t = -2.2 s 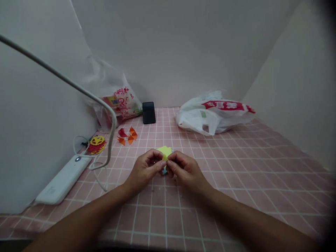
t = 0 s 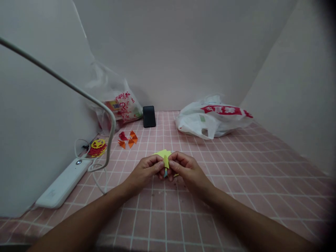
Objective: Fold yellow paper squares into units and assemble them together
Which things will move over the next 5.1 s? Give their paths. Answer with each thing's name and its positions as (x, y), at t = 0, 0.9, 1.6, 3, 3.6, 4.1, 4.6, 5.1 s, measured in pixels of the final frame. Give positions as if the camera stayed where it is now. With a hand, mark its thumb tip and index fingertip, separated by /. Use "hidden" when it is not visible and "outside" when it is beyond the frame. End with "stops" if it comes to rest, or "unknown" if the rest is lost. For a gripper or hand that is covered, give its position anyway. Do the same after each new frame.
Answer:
small folded yellow paper unit: (166, 162) (166, 165) (165, 165) (166, 170) (166, 169) (165, 169) (165, 165) (166, 165)
right hand: (167, 161)/(170, 165) (166, 166)/(169, 170) (167, 167)/(168, 170) (167, 170)/(167, 171) (168, 168)/(169, 170) (167, 169)/(168, 171) (165, 168)/(168, 171) (168, 167)/(169, 173)

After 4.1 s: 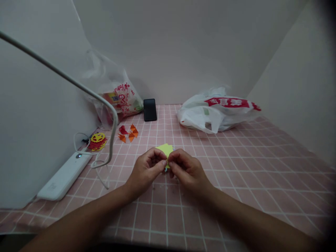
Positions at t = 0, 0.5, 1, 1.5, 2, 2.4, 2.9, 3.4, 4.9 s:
small folded yellow paper unit: (167, 164) (167, 159) (168, 159) (167, 160) (167, 162) (167, 162) (168, 158) (169, 158) (169, 155)
left hand: (168, 162)/(166, 161) (164, 162)/(164, 161) (168, 162)/(166, 163) (166, 162)/(164, 165) (166, 163)/(165, 166) (165, 161)/(164, 164) (169, 161)/(167, 162) (167, 160)/(166, 163) (163, 157)/(165, 157)
right hand: (169, 163)/(170, 165) (167, 162)/(170, 165) (170, 161)/(170, 168) (168, 162)/(170, 169) (169, 163)/(171, 169) (167, 161)/(169, 167) (168, 161)/(170, 162) (168, 160)/(172, 167) (170, 157)/(169, 158)

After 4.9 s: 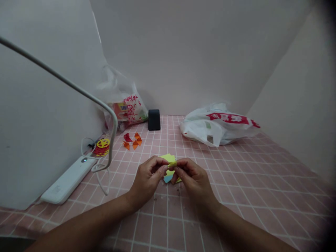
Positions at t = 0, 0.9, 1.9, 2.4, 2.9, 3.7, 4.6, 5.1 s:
small folded yellow paper unit: (172, 165) (169, 169) (168, 170) (168, 171) (170, 170) (173, 169) (172, 173) (170, 169)
left hand: (167, 167)/(169, 167) (169, 164)/(168, 169) (169, 170)/(166, 171) (169, 171)/(166, 172) (170, 168)/(168, 173) (175, 176)/(170, 166) (173, 176)/(173, 170) (171, 170)/(169, 164)

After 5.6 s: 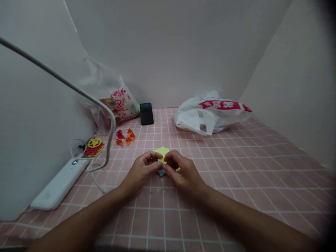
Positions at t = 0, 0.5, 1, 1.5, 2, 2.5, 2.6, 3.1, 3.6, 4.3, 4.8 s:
small folded yellow paper unit: (162, 162) (162, 161) (161, 162) (161, 162) (163, 163) (162, 162) (161, 162) (158, 162) (156, 159) (162, 162) (162, 160)
left hand: (164, 163)/(162, 157) (164, 162)/(161, 158) (162, 161)/(160, 155) (163, 162)/(161, 157) (162, 162)/(160, 157) (163, 162)/(161, 161) (162, 162)/(160, 161) (157, 158)/(156, 157) (155, 156)/(154, 156) (161, 162)/(161, 163) (163, 164)/(162, 160)

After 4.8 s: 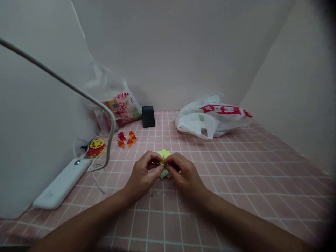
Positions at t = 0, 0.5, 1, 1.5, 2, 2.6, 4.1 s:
small folded yellow paper unit: (163, 163) (165, 160) (165, 163) (164, 162) (164, 163) (163, 164) (141, 150)
left hand: (164, 166)/(163, 163) (162, 162)/(164, 161) (164, 162)/(164, 165) (163, 161)/(161, 164) (162, 163)/(158, 162) (164, 167)/(165, 162) (141, 148)/(139, 144)
right hand: (167, 165)/(165, 168) (171, 162)/(170, 164) (170, 164)/(168, 168) (171, 164)/(169, 167) (169, 165)/(168, 168) (169, 164)/(166, 167) (168, 160)/(169, 157)

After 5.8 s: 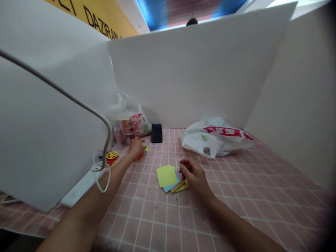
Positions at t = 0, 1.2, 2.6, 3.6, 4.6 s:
left hand: (148, 143)/(146, 139) (170, 187)/(172, 168) (163, 169)/(164, 175) (161, 167)/(170, 169) (166, 173)/(172, 172)
right hand: (180, 165)/(179, 165) (177, 176)/(175, 169) (174, 169)/(178, 174) (172, 170)/(173, 173) (172, 169)/(172, 173)

